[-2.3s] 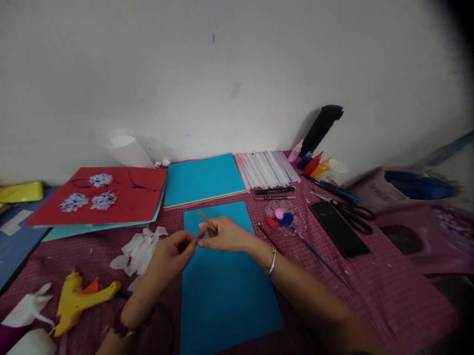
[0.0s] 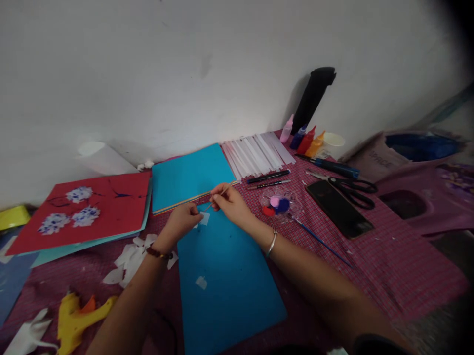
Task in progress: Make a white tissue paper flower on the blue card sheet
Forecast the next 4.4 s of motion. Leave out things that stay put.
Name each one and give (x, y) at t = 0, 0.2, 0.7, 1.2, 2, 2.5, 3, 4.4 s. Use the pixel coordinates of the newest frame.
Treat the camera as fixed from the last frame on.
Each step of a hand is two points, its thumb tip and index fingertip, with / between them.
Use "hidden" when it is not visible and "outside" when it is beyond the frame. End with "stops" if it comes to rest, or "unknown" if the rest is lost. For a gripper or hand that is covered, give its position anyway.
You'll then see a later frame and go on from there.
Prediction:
wooden stick: (221, 192) (221, 194) (225, 191) (226, 190) (219, 195) (214, 198) (211, 201) (213, 202)
white tissue paper piece: (204, 218) (201, 217) (198, 209) (202, 208) (200, 217) (203, 221) (201, 221) (198, 225)

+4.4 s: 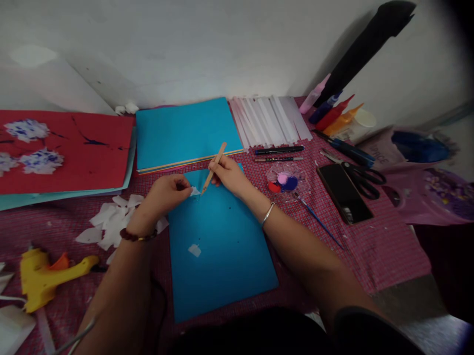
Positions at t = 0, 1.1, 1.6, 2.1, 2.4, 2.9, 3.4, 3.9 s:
small white tissue scrap: (195, 250) (195, 250) (195, 250) (195, 250) (195, 250) (195, 250) (194, 250) (180, 276)
left hand: (192, 190)/(189, 193) (191, 191)/(189, 194) (192, 189)/(190, 194) (185, 196)/(181, 197) (189, 189)/(182, 192) (185, 188)/(184, 191) (190, 249)/(191, 247) (159, 239)/(160, 233)

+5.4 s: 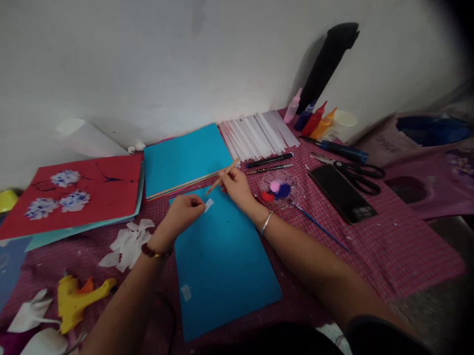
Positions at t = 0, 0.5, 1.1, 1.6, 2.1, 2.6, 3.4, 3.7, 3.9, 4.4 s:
wooden stick: (223, 176) (224, 173) (223, 174) (222, 175) (215, 183) (213, 185) (211, 188) stops
white tissue paper piece: (209, 205) (198, 198) (205, 205) (199, 201) (200, 207) (200, 206) (197, 211) stops
left hand: (204, 207)/(202, 211) (193, 199)/(195, 197) (205, 204)/(204, 205) (198, 202)/(197, 202) (197, 208)/(197, 209) (198, 208)/(199, 208) (196, 209)/(199, 211) (195, 209)/(194, 211) stops
right hand: (220, 172)/(220, 175) (220, 168)/(221, 171) (221, 169)/(222, 172) (220, 169)/(221, 172) (210, 179)/(212, 182) (209, 183)/(211, 185) (206, 186)/(208, 188) stops

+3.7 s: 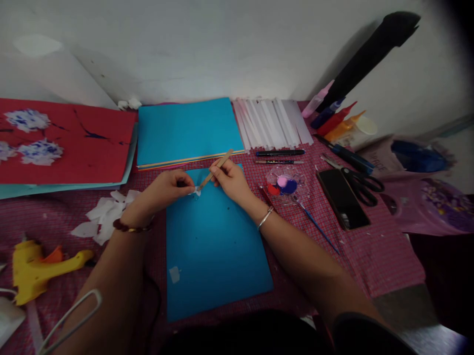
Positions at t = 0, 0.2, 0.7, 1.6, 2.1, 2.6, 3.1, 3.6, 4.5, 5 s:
left hand: (195, 189)/(193, 191) (194, 189)/(192, 192) (191, 189)/(191, 192) (192, 188)/(191, 192) (191, 189)/(192, 192) (196, 191)/(197, 194) (193, 189)/(192, 191) (193, 188)/(193, 192) (80, 178)/(103, 162) (108, 213)/(114, 213)
right hand: (211, 166)/(213, 168) (209, 167)/(212, 168) (213, 165)/(215, 170) (215, 165)/(217, 169) (212, 165)/(213, 168) (213, 164)/(214, 167) (214, 164)/(215, 167) (213, 164)/(214, 167) (222, 159)/(219, 164) (220, 161)/(217, 165)

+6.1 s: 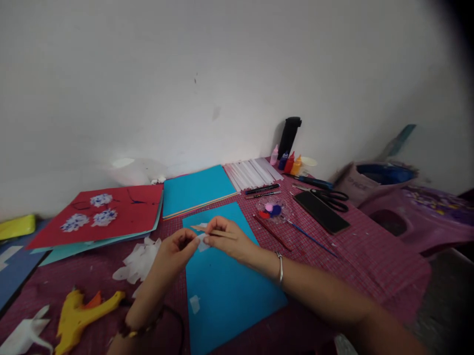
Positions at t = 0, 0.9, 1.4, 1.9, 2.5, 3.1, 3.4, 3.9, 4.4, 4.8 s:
wooden stick: (210, 232) (222, 217) (213, 228) (215, 223) (218, 222) (217, 222) (215, 224) (215, 224) (221, 218) (222, 217)
white tissue paper piece: (203, 242) (191, 223) (187, 226) (190, 226) (200, 227) stops
left hand: (201, 239)/(195, 247) (187, 226)/(187, 230) (185, 227)/(184, 228) (187, 227)/(187, 230) (198, 232)/(200, 233) (198, 231)/(201, 233) (198, 232)/(201, 234) (198, 228)/(199, 232) stops
right hand: (204, 240)/(209, 233) (217, 220)/(215, 222) (210, 229)/(209, 237) (212, 225)/(209, 228) (213, 224)/(211, 227) (212, 222)/(211, 231) (211, 224)/(209, 231) (211, 225)/(209, 230) (214, 217)/(214, 223) (214, 216)/(214, 222)

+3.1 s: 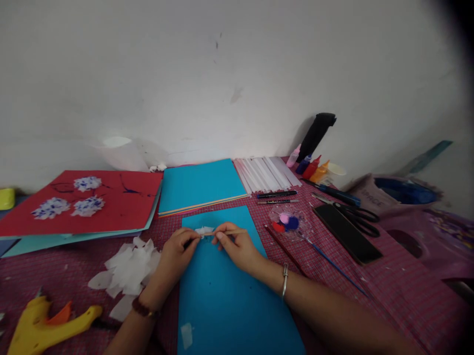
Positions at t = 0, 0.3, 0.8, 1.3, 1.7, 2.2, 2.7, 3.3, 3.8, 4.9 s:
wooden stick: (223, 233) (220, 234) (221, 234) (229, 228) (229, 226) (229, 227) (226, 227) (232, 226) (233, 225) (231, 231)
white tissue paper piece: hidden hidden hidden hidden hidden hidden (148, 241) (184, 238) (204, 241) (206, 237)
left hand: (198, 238)/(202, 240) (199, 239)/(202, 241) (198, 234)/(199, 237) (198, 232)/(198, 236) (196, 231)/(200, 233) (147, 237)/(144, 242) (145, 235)/(141, 239) (183, 236)/(177, 234) (207, 232)/(201, 235) (210, 234)/(202, 230)
right hand: (218, 232)/(215, 242) (216, 234)/(212, 240) (216, 234)/(212, 240) (220, 226)/(219, 231) (220, 224)/(219, 229) (220, 225)/(219, 231) (221, 225)/(219, 232) (223, 225)/(221, 230) (224, 223)/(222, 228) (219, 233)/(221, 237)

